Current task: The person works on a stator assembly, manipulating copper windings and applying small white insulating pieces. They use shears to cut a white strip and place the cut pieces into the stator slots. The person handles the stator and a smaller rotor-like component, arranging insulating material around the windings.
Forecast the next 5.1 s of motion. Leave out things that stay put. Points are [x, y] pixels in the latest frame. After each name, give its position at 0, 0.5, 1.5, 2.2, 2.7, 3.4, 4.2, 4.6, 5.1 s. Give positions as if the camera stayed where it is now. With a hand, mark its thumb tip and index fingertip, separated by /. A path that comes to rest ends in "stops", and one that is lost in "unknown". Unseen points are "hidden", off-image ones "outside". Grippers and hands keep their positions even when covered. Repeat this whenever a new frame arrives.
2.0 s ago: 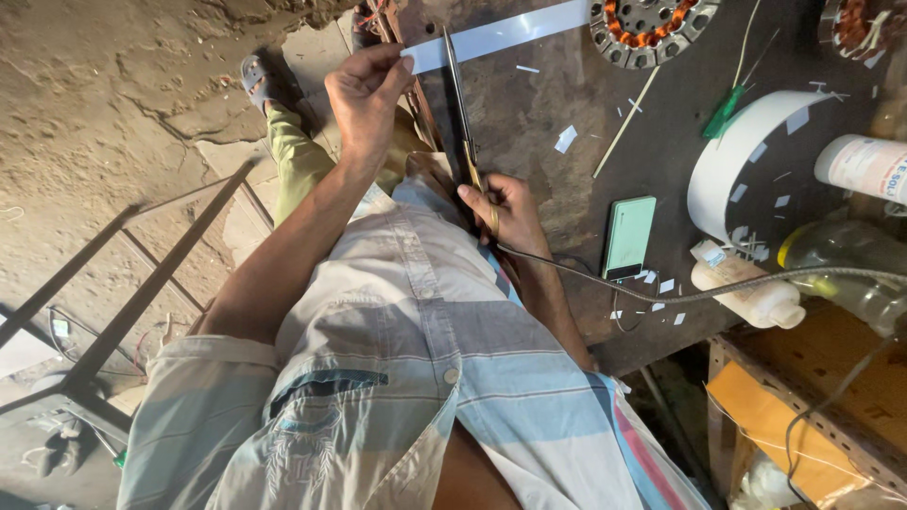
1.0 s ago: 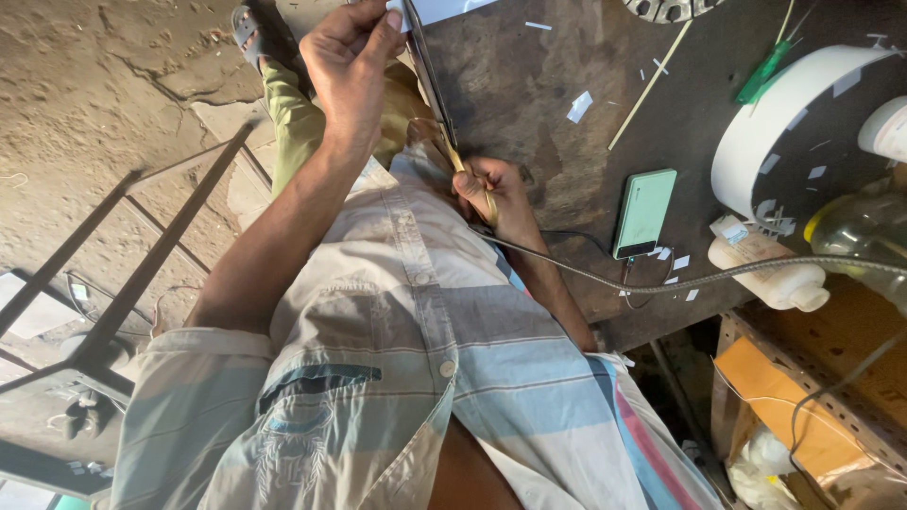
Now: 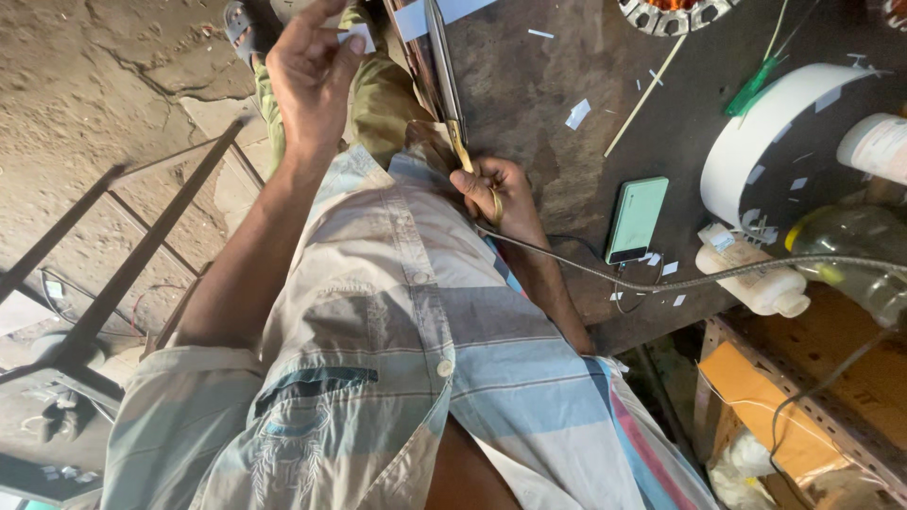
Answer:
brass-handled shears: [455, 130] [459, 129] [511, 119] [477, 25] [525, 36] [580, 66] [523, 133] [506, 162] [497, 158]
long white insulating strip: [446, 10] [457, 7] [447, 15] [445, 27] [470, 47] [478, 75] [454, 72] [475, 66] [483, 69]
small white cut insulating pieces: [357, 38] [383, 33] hidden hidden hidden hidden hidden [352, 139] [355, 138]
left hand: [370, 15]/outside outside [399, 15]/[396, 11] [405, 100]/[396, 94] [433, 137]/[428, 123] [443, 153]/[436, 140] [429, 112]/[419, 108] [446, 98]/[432, 109] [456, 101]/[435, 119]
right hand: [452, 171]/[467, 194] [456, 172]/[470, 194] [492, 178]/[492, 170] [424, 97]/[448, 85] [458, 126]/[483, 107] [472, 139]/[504, 116] [543, 221]/[496, 177] [528, 251]/[492, 197] [508, 247]/[481, 194]

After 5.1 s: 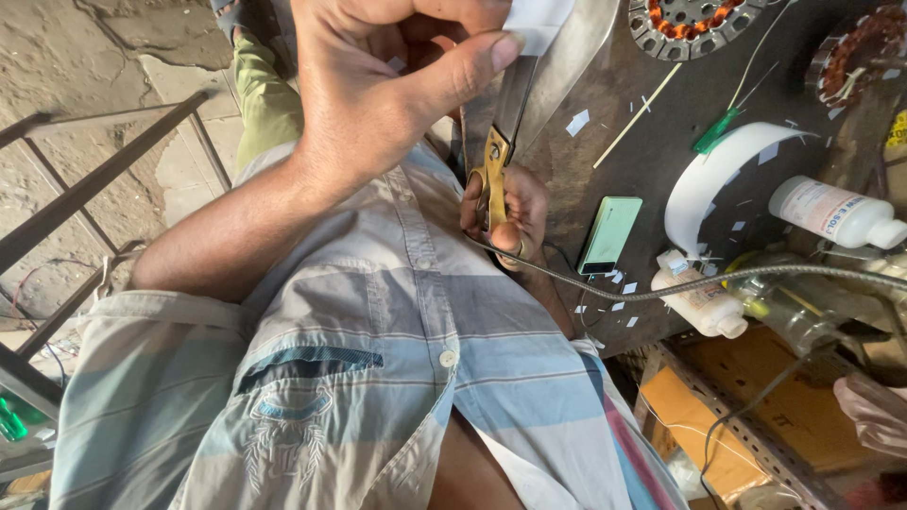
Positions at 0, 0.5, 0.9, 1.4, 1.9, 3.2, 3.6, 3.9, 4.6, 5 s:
brass-handled shears: [497, 147] [496, 142] [497, 137] [499, 139] [503, 147] [493, 133] [481, 134] [488, 123] [513, 128] [515, 120]
long white insulating strip: [540, 18] [537, 18] [535, 15] [541, 20] [553, 29] [521, 18] outside outside outside outside
small white cut insulating pieces: [397, 64] [399, 60] [402, 54] hidden hidden hidden hidden hidden [468, 39] [464, 46]
left hand: [506, 46]/[484, 59] [501, 38]/[482, 56] [500, 33]/[486, 42] [507, 3]/[500, 15] [511, 34]/[502, 32] [457, 36]/[452, 8] [523, 11]/[501, 1] outside [564, 18]/[545, 13] [562, 27]/[539, 25]
right hand: [500, 233]/[473, 184] [490, 231]/[473, 185] [472, 217]/[474, 188] [472, 214]/[477, 189] [476, 218]/[479, 196] [465, 198]/[472, 187] [455, 197]/[465, 186] [454, 182]/[469, 177] [484, 181]/[487, 158] [475, 168]/[488, 156]

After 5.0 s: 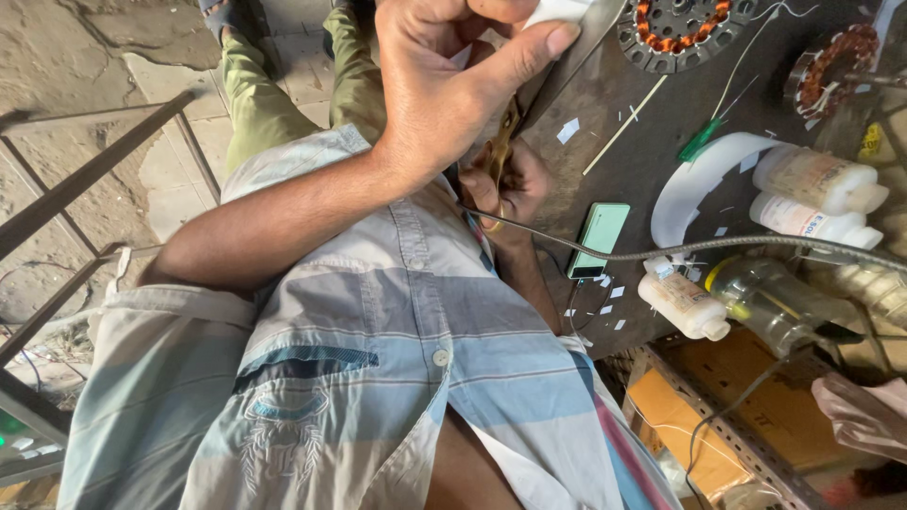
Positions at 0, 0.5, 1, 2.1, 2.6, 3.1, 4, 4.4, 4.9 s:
brass-handled shears: [507, 127] [495, 125] [494, 131] [493, 125] [490, 131] [495, 121] [487, 130] [495, 124] [467, 114]
long white insulating strip: [560, 10] outside outside [540, 8] [533, 7] [530, 6] [515, 20] [516, 9] [480, 4]
small white cut insulating pieces: [461, 57] [455, 42] [448, 27] [436, 0] [437, 19] [431, 56] [429, 2] [426, 44] [398, 39]
left hand: [556, 40]/[534, 38] [539, 30]/[514, 31] [549, 5]/[539, 1] outside outside [515, 40]/outside outside [506, 25]/outside [470, 19]/outside
right hand: [468, 175]/[481, 162] [460, 181]/[471, 172] [456, 184]/[469, 174] [452, 176]/[469, 174] [455, 184]/[467, 174] [445, 175]/[469, 169] [445, 180]/[464, 177] [451, 180]/[473, 161] [426, 151]/[449, 161]

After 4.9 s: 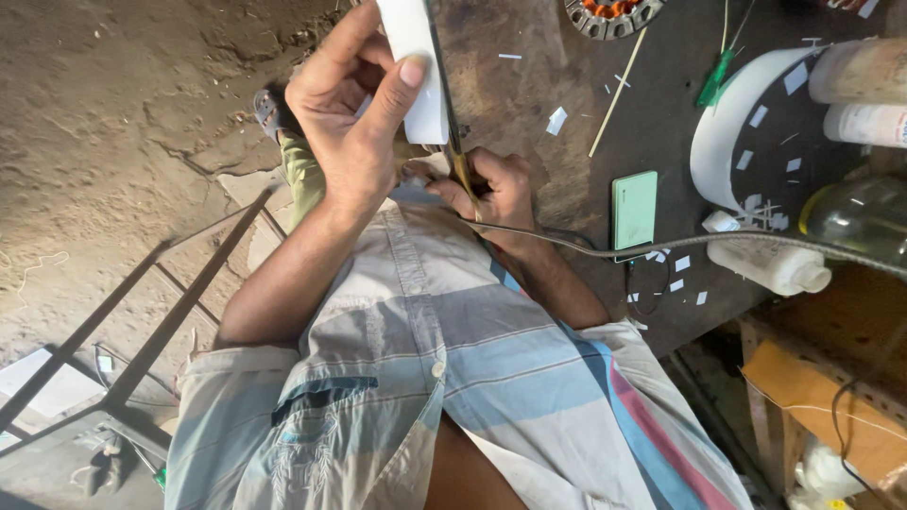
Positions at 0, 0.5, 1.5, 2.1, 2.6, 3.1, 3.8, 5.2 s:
brass-handled shears: [453, 142] [491, 121] [477, 64] [477, 64] [477, 64] [475, 68] [462, 135] [465, 165]
long white insulating strip: [417, 54] [424, 60] [468, 48] [468, 48] [468, 48] [466, 49] [463, 32] [465, 34]
small white cut insulating pieces: [364, 106] [368, 106] [374, 105] [388, 130] [386, 124] hidden hidden hidden
left hand: [418, 67]/[380, 8] [398, 47]/[400, 30] [360, 63]/[383, 14] [389, 79]/[399, 78] [402, 102]/[404, 94] [397, 63]/[399, 50] [409, 45]/[398, 32] [404, 30]/[398, 24]
right hand: [432, 184]/[458, 187] [479, 174]/[484, 181] [466, 131]/[471, 107] [408, 125]/[401, 110] [432, 109]/[441, 80] [497, 127]/[487, 86] [457, 171]/[475, 191] [488, 200]/[488, 219]

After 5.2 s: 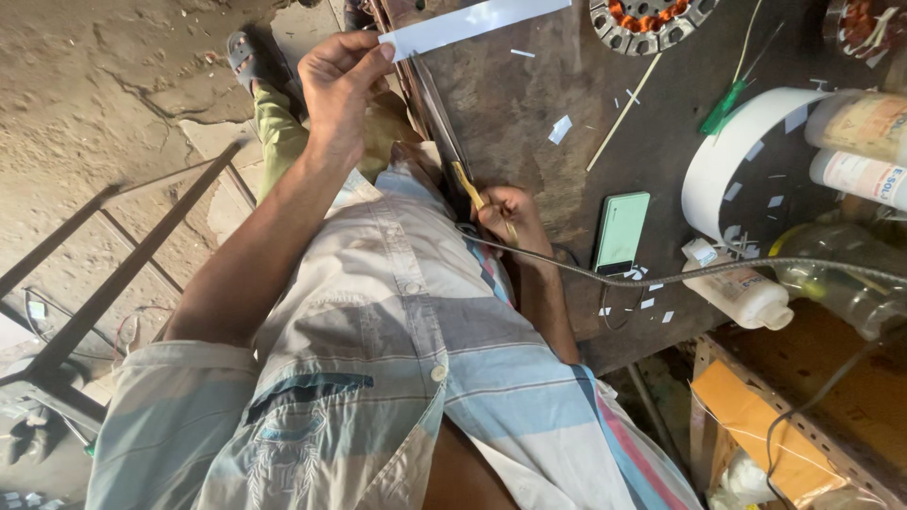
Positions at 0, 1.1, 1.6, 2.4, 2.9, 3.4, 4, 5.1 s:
brass-handled shears: [456, 163] [459, 143] [449, 143] [450, 148] [449, 156] [443, 166] [464, 139] [448, 147]
long white insulating strip: [475, 21] [453, 24] [453, 24] [458, 22] [453, 26] [450, 29] [431, 27] [452, 17]
small white cut insulating pieces: hidden [401, 55] [365, 65] hidden hidden [390, 48] hidden [354, 45]
left hand: [407, 5]/outside [426, 15]/[411, 9] [387, 22]/[382, 4] outside [409, 1]/outside [407, 5]/outside outside/[398, 1] [400, 1]/outside
right hand: [476, 201]/[473, 218] [446, 179]/[468, 203] [446, 176]/[466, 205] [453, 179]/[463, 204] [461, 189]/[468, 215] [430, 197]/[462, 210] [454, 166]/[471, 193] [449, 180]/[468, 206]

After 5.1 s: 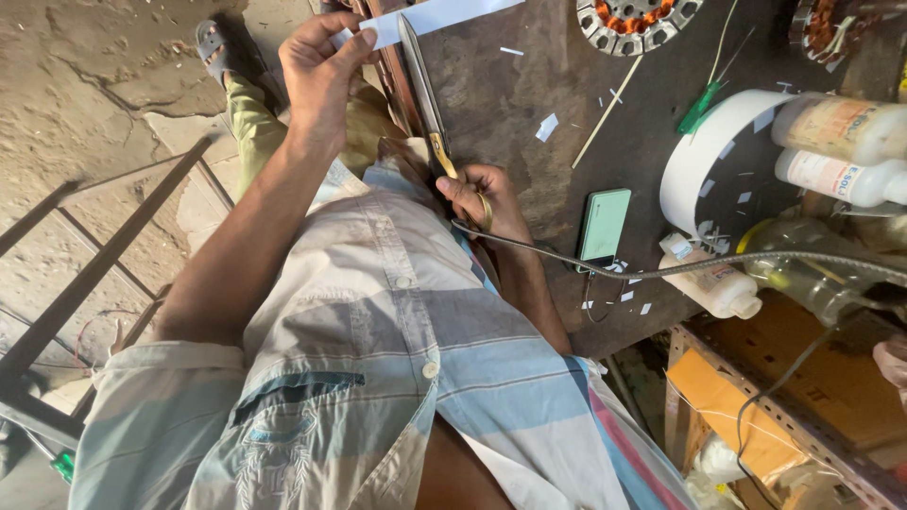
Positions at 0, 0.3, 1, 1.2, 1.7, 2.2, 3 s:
long white insulating strip: [442, 13] [438, 15] [419, 23] stops
small white cut insulating pieces: [342, 38] [341, 41] [340, 40] [341, 45] [357, 42] [498, 128] [527, 163]
left hand: outside outside [385, 4]/outside [384, 7]/outside [385, 10]/[381, 2] [518, 122]/[523, 111] [399, 50]/[415, 35]
right hand: [437, 177]/[455, 203] [437, 176]/[455, 202] [451, 190]/[452, 211] [437, 177]/[440, 202] [412, 195]/[436, 206] [423, 215]/[445, 225] [433, 189]/[449, 214]

